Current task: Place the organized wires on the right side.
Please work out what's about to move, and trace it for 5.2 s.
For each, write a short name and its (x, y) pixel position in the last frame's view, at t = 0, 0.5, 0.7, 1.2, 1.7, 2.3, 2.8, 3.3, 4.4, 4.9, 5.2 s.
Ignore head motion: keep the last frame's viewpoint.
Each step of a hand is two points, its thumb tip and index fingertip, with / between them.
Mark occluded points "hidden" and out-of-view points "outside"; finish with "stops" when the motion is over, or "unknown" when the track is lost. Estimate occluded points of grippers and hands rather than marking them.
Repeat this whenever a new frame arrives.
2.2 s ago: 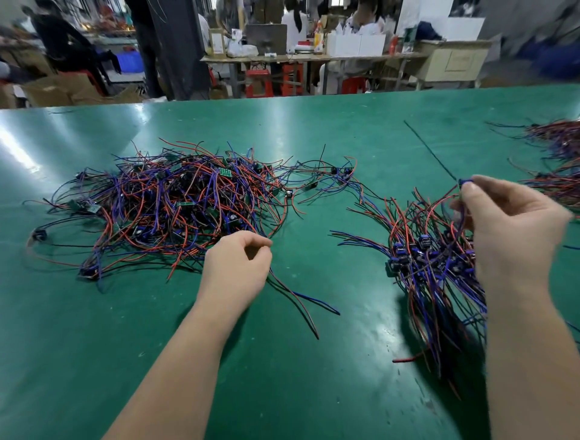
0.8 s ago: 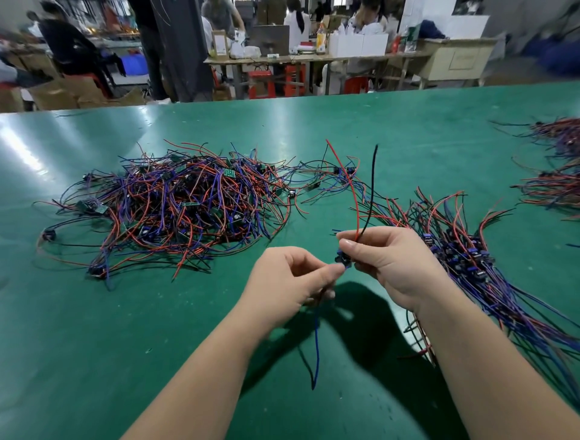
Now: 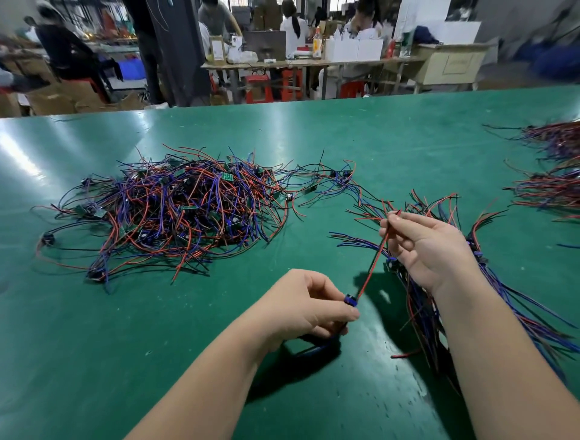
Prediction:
small circuit module with colored wires: (351, 301) (326, 254) (308, 233) (317, 241) (349, 244) (335, 294) (359, 326) (323, 269) hidden hidden hidden
left hand: (359, 315)/(345, 306) (327, 255)/(345, 245) (301, 232)/(307, 223) (330, 246)/(323, 245) (316, 234)/(325, 240) (348, 294)/(345, 296) (366, 330)/(369, 323) (317, 257)/(325, 269) (214, 220)/(197, 225) (215, 219)/(205, 235) (213, 223)/(224, 238)
right hand: (384, 216)/(389, 215) (367, 226)/(361, 222) (316, 276)/(313, 248) (328, 230)/(318, 238) (348, 230)/(334, 230) (342, 239)/(337, 241) (376, 213)/(383, 223) (312, 281)/(310, 260) (376, 239)/(372, 228) (357, 242)/(347, 241) (354, 246)/(342, 246)

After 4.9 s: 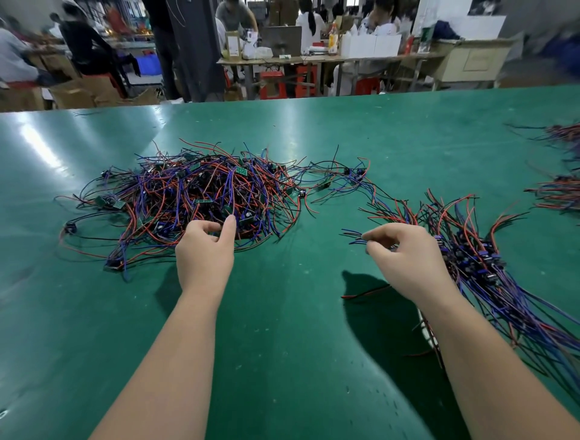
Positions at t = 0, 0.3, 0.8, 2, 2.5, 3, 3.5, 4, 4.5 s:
small circuit module with colored wires: hidden (229, 229) (336, 222) (313, 239) (343, 287) (358, 293) (324, 230) (370, 237) (361, 299)
left hand: (230, 213)/(220, 228) (227, 217)/(237, 232) (371, 273)/(354, 305) (318, 229)/(303, 208) (359, 293)/(362, 285) (366, 286)/(378, 292) (326, 230)/(320, 223) (337, 271)/(369, 250) (371, 301)/(366, 304)
right hand: (371, 240)/(360, 238) (367, 244)/(355, 243) (353, 239)/(340, 225) (344, 259)/(331, 245) (371, 224)/(376, 228) (427, 195)/(418, 211) (326, 263)/(324, 241) (369, 218)/(366, 215) (355, 240)/(358, 236)

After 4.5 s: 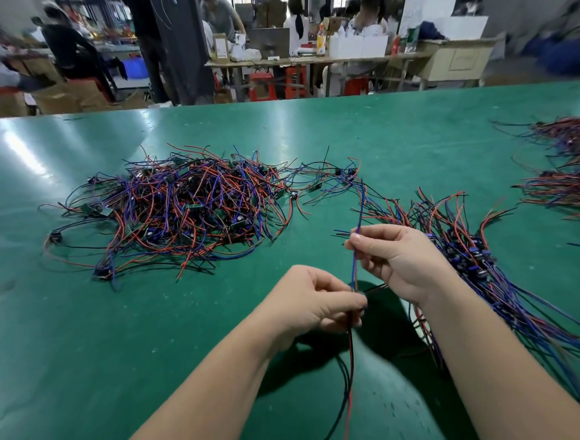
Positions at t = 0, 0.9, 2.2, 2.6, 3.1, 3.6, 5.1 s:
small circuit module with colored wires: (355, 300) (343, 285) (431, 251) hidden hidden hidden hidden
small circuit module with colored wires: hidden hidden hidden hidden hidden (223, 221) (335, 241)
left hand: (366, 302)/(361, 305) (351, 284)/(353, 290) (246, 245)/(249, 232) (241, 248)/(232, 226) (228, 249)/(219, 238) (227, 208)/(231, 202) (327, 247)/(326, 243)
right hand: (347, 241)/(351, 237) (330, 271)/(336, 277) (432, 245)/(447, 246) (443, 273)/(447, 257) (415, 222)/(438, 179) (388, 226)/(381, 211) (335, 240)/(338, 233)

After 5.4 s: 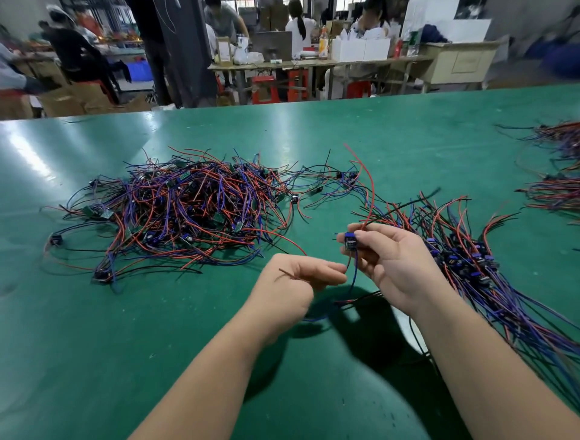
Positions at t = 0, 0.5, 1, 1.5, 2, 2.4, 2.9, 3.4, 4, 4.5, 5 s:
small circuit module with colored wires: (351, 241) (347, 243) (338, 266) (357, 327) (318, 242) (337, 244) (341, 258) (357, 322) (351, 306) (360, 333) (355, 321)
left hand: (299, 295)/(346, 285) (314, 249)/(314, 248) (348, 280)/(341, 277) (359, 342)/(353, 333) (324, 247)/(321, 250) (349, 263)/(334, 266) (337, 253)/(340, 265) (363, 313)/(356, 322) (359, 301)/(358, 309) (375, 329)/(365, 334) (362, 313)/(378, 308)
right hand: (354, 234)/(350, 229) (350, 235)/(335, 227) (339, 243)/(326, 247) (397, 209)/(385, 223) (320, 265)/(318, 244) (345, 235)/(334, 230) (343, 245)/(333, 243) (352, 277)/(339, 270) (343, 291)/(338, 287) (375, 229)/(383, 232) (405, 206)/(392, 220)

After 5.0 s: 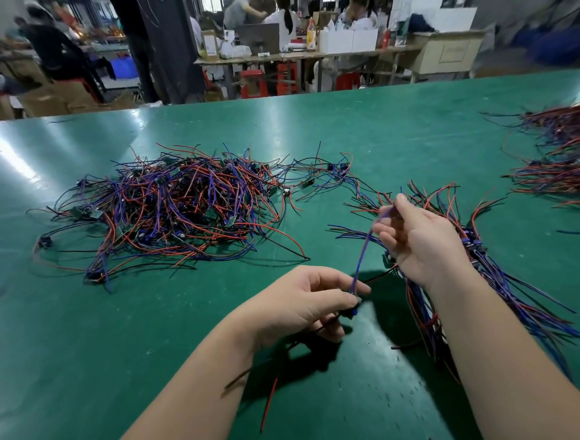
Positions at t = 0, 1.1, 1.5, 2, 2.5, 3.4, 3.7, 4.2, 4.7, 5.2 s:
small circuit module with colored wires: (350, 308) (396, 239) hidden hidden hidden hidden hidden hidden hidden hidden
small circuit module with colored wires: hidden hidden (232, 225) (235, 235) (225, 223) (292, 260) (312, 249) (343, 293) (344, 295) (314, 227)
left hand: (357, 300)/(372, 294) (306, 253)/(308, 246) (240, 248)/(244, 215) (241, 233)/(243, 231) (236, 211)/(237, 212) (299, 218)/(317, 230) (314, 226)/(317, 246) (346, 301)/(341, 291) (345, 296)/(364, 286) (321, 232)/(312, 231)
right hand: (395, 194)/(384, 208) (405, 236)/(397, 227) (387, 227)/(390, 229) (334, 250)/(331, 249) (357, 234)/(356, 242) (313, 260)/(297, 253) (319, 238)/(317, 244) (367, 213)/(370, 210) (391, 193)/(372, 208) (319, 239)/(315, 237)

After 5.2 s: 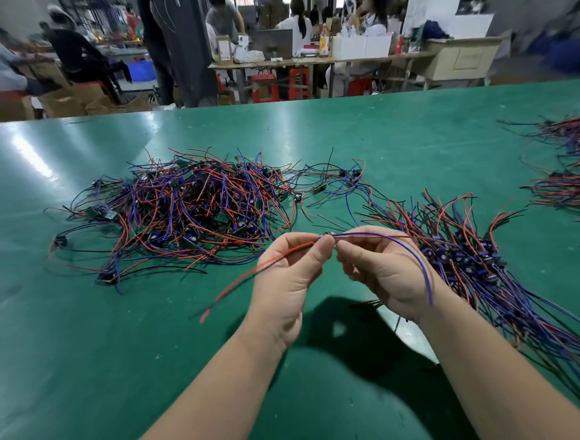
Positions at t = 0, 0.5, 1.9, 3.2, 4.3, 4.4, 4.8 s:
small circuit module with colored wires: (328, 238) (356, 260) (337, 294) hidden hidden hidden hidden
small circuit module with colored wires: hidden hidden hidden (232, 253) (336, 228) (334, 227) (348, 250)
left hand: (336, 244)/(326, 242) (344, 269)/(343, 244) (349, 294)/(341, 288) (245, 245)/(245, 245) (342, 255)/(334, 217) (343, 251)/(333, 221) (345, 283)/(359, 292)
right hand: (333, 251)/(328, 248) (357, 240)/(354, 240) (434, 203)/(417, 206) (389, 232)/(381, 230) (384, 214)/(374, 216) (379, 219)/(370, 215) (374, 216)/(361, 218)

